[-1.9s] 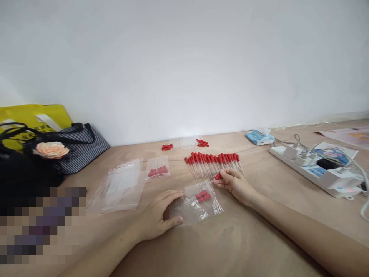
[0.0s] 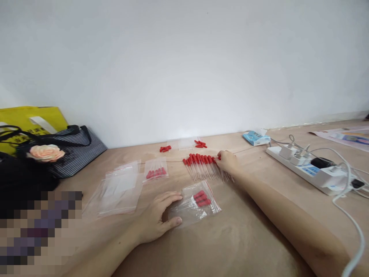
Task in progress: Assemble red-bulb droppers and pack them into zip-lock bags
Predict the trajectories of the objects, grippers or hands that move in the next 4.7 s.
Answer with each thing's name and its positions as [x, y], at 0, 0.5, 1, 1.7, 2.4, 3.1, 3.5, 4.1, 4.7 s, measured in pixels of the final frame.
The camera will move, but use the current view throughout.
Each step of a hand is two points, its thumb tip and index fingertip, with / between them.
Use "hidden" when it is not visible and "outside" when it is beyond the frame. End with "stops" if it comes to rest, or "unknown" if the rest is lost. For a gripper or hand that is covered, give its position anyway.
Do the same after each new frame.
red-bulb dropper: [221, 164] [224, 163] [216, 175] [193, 194] [194, 197] [194, 197] [194, 197] hidden hidden
red-bulb dropper: hidden hidden hidden hidden hidden [223, 168] [209, 180] [193, 197] [191, 193]
right hand: [216, 158]/[218, 158] [221, 153]/[220, 152] [222, 165]/[224, 168] [201, 188]/[202, 187] [220, 155]/[223, 155] [228, 152]/[230, 158] [215, 169]/[219, 172] [205, 193]/[202, 189] [207, 200]/[202, 194]

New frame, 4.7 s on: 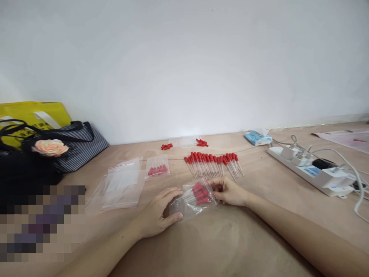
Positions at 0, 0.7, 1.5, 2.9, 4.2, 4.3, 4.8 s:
clear zip-lock bag: [193, 199] [193, 200] [192, 208] [189, 210] [165, 164] stops
clear zip-lock bag: hidden hidden hidden hidden [123, 186] [123, 186] [117, 196]
left hand: [181, 215]/[184, 194] [181, 215]/[184, 194] [196, 194]/[200, 189] [204, 210]/[203, 196] [145, 186]/[145, 171] [140, 196]/[137, 181] [122, 207]/[123, 197]
right hand: [207, 198]/[202, 192] [206, 196]/[211, 199] [203, 195]/[206, 196] [209, 180]/[213, 185] [206, 187]/[210, 190] stops

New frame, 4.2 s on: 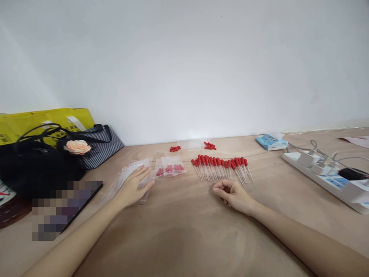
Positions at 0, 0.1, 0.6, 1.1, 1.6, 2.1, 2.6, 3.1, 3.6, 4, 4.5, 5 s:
clear zip-lock bag: [134, 183] [134, 183] [128, 192] [136, 230] [179, 220] [191, 203] [190, 203] [191, 203] [193, 204] [196, 209] stops
red-bulb dropper: hidden hidden hidden hidden hidden hidden hidden hidden hidden hidden [239, 165] [235, 173]
left hand: [154, 185]/[154, 171] [149, 193]/[146, 179] [133, 203]/[134, 193] [137, 216]/[145, 202] [183, 238]/[193, 202] [193, 223]/[200, 202] [194, 221]/[202, 196] [193, 216]/[201, 197] [187, 213]/[192, 196] [186, 216]/[192, 199] [181, 222]/[192, 204] [179, 224]/[190, 201]
right hand: [212, 190]/[216, 194] [211, 190]/[215, 194] [212, 192]/[215, 195] [211, 192]/[214, 194] [211, 203]/[210, 203] [215, 219]/[211, 209] [216, 229]/[202, 204] [221, 237]/[200, 207] [220, 215]/[208, 183] [232, 159]/[235, 159] [234, 160]/[235, 159] [236, 158]/[235, 158]

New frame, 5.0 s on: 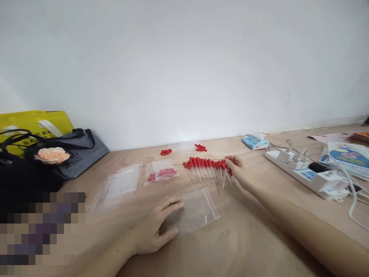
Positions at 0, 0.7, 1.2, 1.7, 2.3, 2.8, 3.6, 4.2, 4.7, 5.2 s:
red-bulb dropper: [225, 174] [208, 193] [196, 211] [195, 216] [196, 212] stops
red-bulb dropper: hidden hidden hidden hidden hidden [234, 168] [220, 185] [199, 206] [196, 207] [196, 207]
left hand: [174, 230]/[184, 206] [176, 231]/[183, 202] [177, 231]/[184, 202] [178, 231]/[177, 218] [178, 225]/[177, 220] [178, 228]/[183, 212] [178, 225]/[185, 208] [178, 228]/[185, 204] [178, 229]/[186, 207] [179, 229]/[187, 208]
right hand: [226, 160]/[224, 159] [215, 182]/[218, 181] [206, 209]/[209, 210] [209, 220]/[207, 211] [216, 181]/[216, 184] [229, 160]/[229, 160] [225, 169]/[226, 174] [207, 201]/[210, 196] [231, 163]/[231, 165] [236, 155]/[238, 159]

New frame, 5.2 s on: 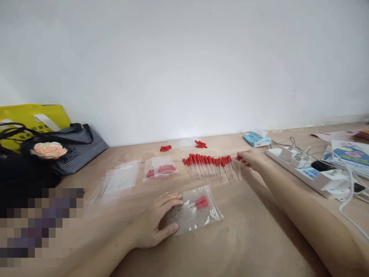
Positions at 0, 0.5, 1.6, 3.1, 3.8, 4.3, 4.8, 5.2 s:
red-bulb dropper: [239, 165] [221, 182] [195, 202] [195, 202] hidden hidden hidden hidden
red-bulb dropper: hidden hidden [230, 169] [207, 188] [194, 201] stops
red-bulb dropper: hidden hidden hidden hidden [232, 167] [233, 165] [237, 159] [222, 175]
right hand: [237, 152]/[238, 156] [229, 168]/[230, 171] [226, 165]/[226, 167] [215, 178]/[217, 179] [208, 186]/[209, 189] [229, 161]/[228, 161] [234, 155]/[235, 154] [221, 170]/[226, 163]

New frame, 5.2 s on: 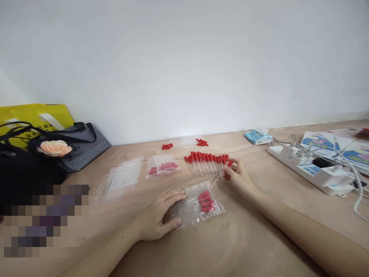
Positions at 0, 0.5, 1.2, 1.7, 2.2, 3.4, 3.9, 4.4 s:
clear zip-lock bag: [197, 204] [197, 204] [195, 204] [195, 202] [195, 202] [160, 142] [166, 162] [165, 162]
red-bulb dropper: [223, 172] [205, 187] [194, 194] [193, 196] [193, 195] hidden hidden hidden
left hand: [179, 222]/[187, 199] [179, 221]/[184, 193] [179, 221]/[185, 195] [180, 219]/[186, 197] [179, 212]/[184, 195] [168, 145]/[166, 139] [157, 167]/[164, 162] [134, 184]/[135, 183]
right hand: [223, 167]/[227, 160] [211, 180]/[214, 180] [204, 190]/[203, 191] [210, 201]/[210, 194] [210, 187]/[212, 185] [212, 183]/[213, 173] [212, 185]/[212, 175] [210, 187]/[210, 177]

